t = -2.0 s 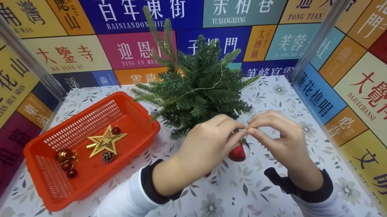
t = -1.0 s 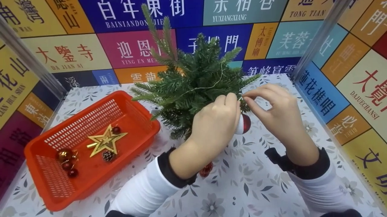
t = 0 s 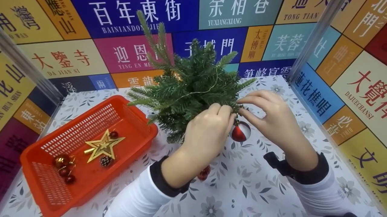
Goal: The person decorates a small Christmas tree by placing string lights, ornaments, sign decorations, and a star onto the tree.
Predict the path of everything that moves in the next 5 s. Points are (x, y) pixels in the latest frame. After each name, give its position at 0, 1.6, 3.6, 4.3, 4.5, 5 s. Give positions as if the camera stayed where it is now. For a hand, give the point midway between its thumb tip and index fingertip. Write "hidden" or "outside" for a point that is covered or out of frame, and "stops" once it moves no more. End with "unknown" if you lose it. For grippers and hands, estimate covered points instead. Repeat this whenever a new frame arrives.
red and white ball ornament: (241, 131) (245, 97) stops
left hand: (236, 112) (181, 136) (193, 139) (198, 141) (199, 137) (197, 134)

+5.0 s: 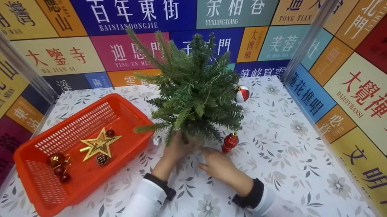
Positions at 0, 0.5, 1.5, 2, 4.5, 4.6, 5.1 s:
shiny gold ball ornament: (56, 160) (56, 160) (56, 160) (56, 160) hidden (71, 133) (113, 139)
left hand: (194, 132) (196, 132) (176, 131) (153, 140) unknown
right hand: (202, 154) (199, 140) (193, 144) (221, 163) (261, 128) stops

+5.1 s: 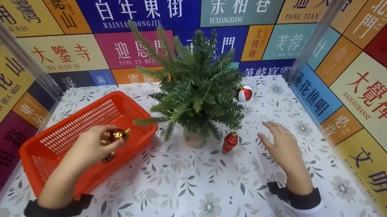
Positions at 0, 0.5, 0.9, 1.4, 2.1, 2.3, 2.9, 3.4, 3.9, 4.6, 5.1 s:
shiny gold ball ornament: (115, 137) (171, 166) (195, 165) (202, 163) (201, 162) (204, 164) (214, 159) (218, 153) (218, 147) (223, 134) (223, 130)
left hand: (126, 134) (176, 162) (200, 162) (206, 160) (206, 159) (209, 161) (222, 149) (223, 141) (221, 135) (223, 115) (221, 113)
right hand: (264, 125) (252, 135) (225, 151) (216, 157) (226, 150) (225, 150) (222, 147) (225, 140) (229, 133) (231, 111) (229, 106)

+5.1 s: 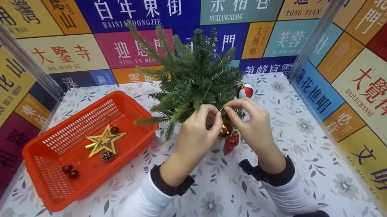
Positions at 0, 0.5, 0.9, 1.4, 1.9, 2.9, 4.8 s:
left hand: (222, 112) (221, 113) (220, 115) (220, 116) (221, 118) (145, 128) unknown
right hand: (230, 105) (229, 108) (229, 112) (229, 114) (231, 113) (252, 124) (257, 121)

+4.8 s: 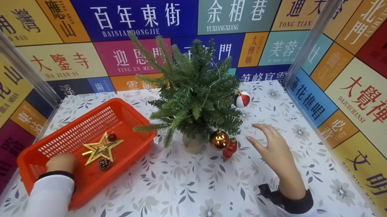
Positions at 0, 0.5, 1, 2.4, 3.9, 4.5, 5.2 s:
small dark red ball ornament: hidden hidden (77, 144) (174, 165) (202, 169) (200, 171) (197, 172)
right hand: (253, 127) (254, 127) (256, 125) (233, 147) (209, 163) (205, 166) (202, 163)

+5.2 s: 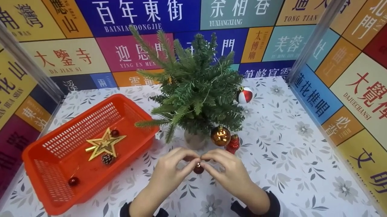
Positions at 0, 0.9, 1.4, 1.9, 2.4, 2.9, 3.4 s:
small dark red ball ornament: (198, 168) (188, 151) (186, 138) (187, 140) stops
left hand: (203, 156) (191, 137) (188, 119) (189, 120) (188, 122) (188, 123) (171, 126)
right hand: (204, 159) (198, 133) (198, 121) (199, 122) (199, 125) (200, 130) (246, 127)

